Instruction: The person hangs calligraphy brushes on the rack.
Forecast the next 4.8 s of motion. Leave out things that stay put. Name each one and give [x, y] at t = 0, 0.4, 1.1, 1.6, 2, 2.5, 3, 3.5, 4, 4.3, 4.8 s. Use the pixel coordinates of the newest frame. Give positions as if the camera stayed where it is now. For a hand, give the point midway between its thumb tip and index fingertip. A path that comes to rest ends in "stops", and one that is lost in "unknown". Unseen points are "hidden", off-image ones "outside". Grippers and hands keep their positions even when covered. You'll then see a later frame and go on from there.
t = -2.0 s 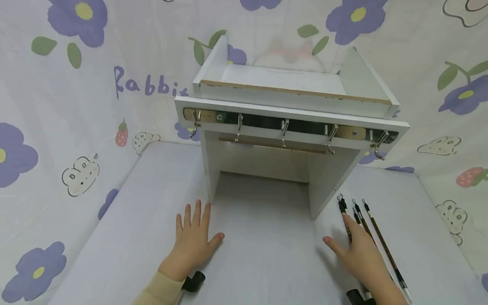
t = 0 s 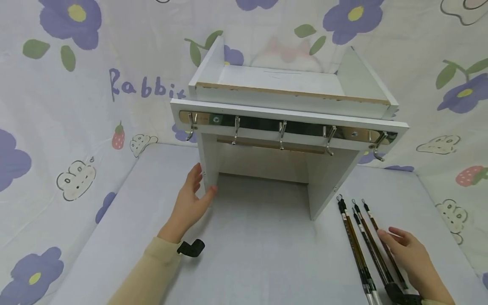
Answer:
reddish-brown calligraphy brush with white label: [384, 246] [384, 246] [384, 246] [384, 246] [384, 246] [384, 246] [384, 246] [384, 246] [384, 246] [379, 241] [395, 232]
left hand: [216, 173] [223, 166] [221, 162] [216, 157] [218, 156] [219, 161] [219, 161] [218, 163] stops
right hand: [378, 222] [376, 223] [374, 223] [373, 223] [373, 224] [373, 225] [372, 224] [370, 226] [368, 227] [368, 229] [382, 217]

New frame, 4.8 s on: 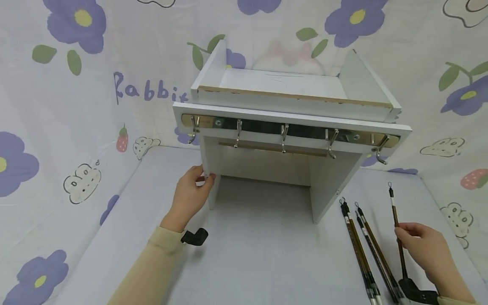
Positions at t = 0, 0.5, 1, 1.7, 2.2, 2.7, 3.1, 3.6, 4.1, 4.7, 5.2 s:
reddish-brown calligraphy brush with white label: [398, 236] [410, 224] [398, 220] [387, 223] [391, 223] [393, 219] [391, 219] [395, 220] [396, 220] [395, 220] [388, 219]
right hand: [386, 220] [397, 210] [385, 209] [375, 209] [379, 208] [380, 209] [378, 209] [382, 209] [381, 209] [381, 209] [377, 209]

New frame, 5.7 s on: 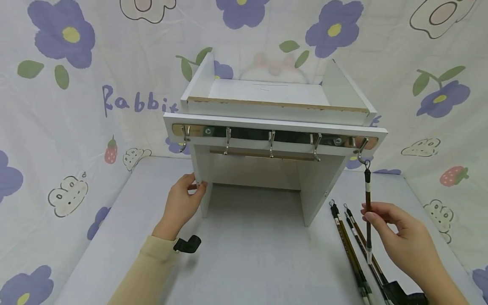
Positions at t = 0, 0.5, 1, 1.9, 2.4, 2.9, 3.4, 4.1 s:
reddish-brown calligraphy brush with white label: [368, 213] [367, 214] [365, 213] [346, 200] [344, 199] [337, 195] stops
right hand: [357, 206] [356, 207] [353, 207] [339, 198] [336, 197] [342, 200] [352, 210] [363, 218]

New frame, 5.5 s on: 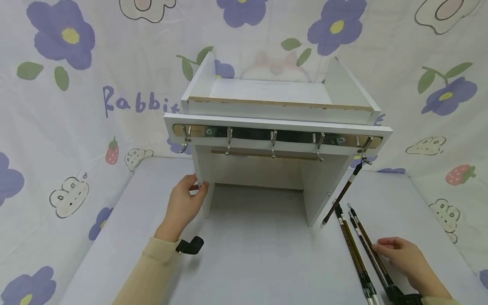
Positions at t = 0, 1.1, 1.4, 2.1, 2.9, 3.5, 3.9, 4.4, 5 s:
brown calligraphy brush with white bristles: [374, 252] [374, 252] [373, 251] [388, 240] [390, 226] [391, 221] [390, 217] [373, 216] [358, 216]
right hand: [367, 235] [362, 237] [362, 237] [374, 222] [377, 212] [379, 209] [377, 210] [361, 210] [347, 210]

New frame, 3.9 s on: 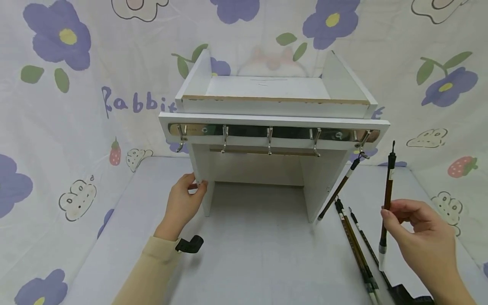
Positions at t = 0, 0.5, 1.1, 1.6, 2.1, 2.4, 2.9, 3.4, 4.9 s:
brown calligraphy brush with white bristles: [387, 211] [369, 211] [354, 210] [348, 208] [345, 208] [345, 208] [342, 208] [338, 207] [305, 195]
right hand: [376, 205] [361, 205] [346, 205] [341, 204] [338, 205] [337, 205] [336, 204] [331, 204] [302, 195]

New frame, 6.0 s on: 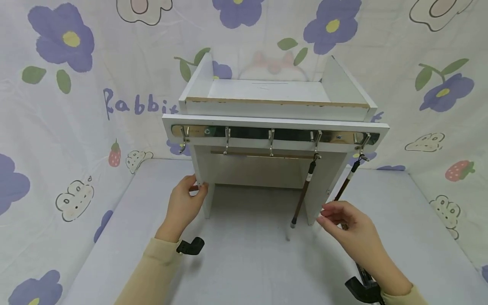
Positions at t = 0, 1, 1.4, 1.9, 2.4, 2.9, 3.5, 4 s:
thin black calligraphy brush: [373, 261] [373, 261] [373, 261] [368, 257] [368, 258] [368, 257] [392, 254] hidden
right hand: [317, 209] [349, 222] [356, 229] [358, 234] [356, 237] [358, 237] [365, 226] [351, 220]

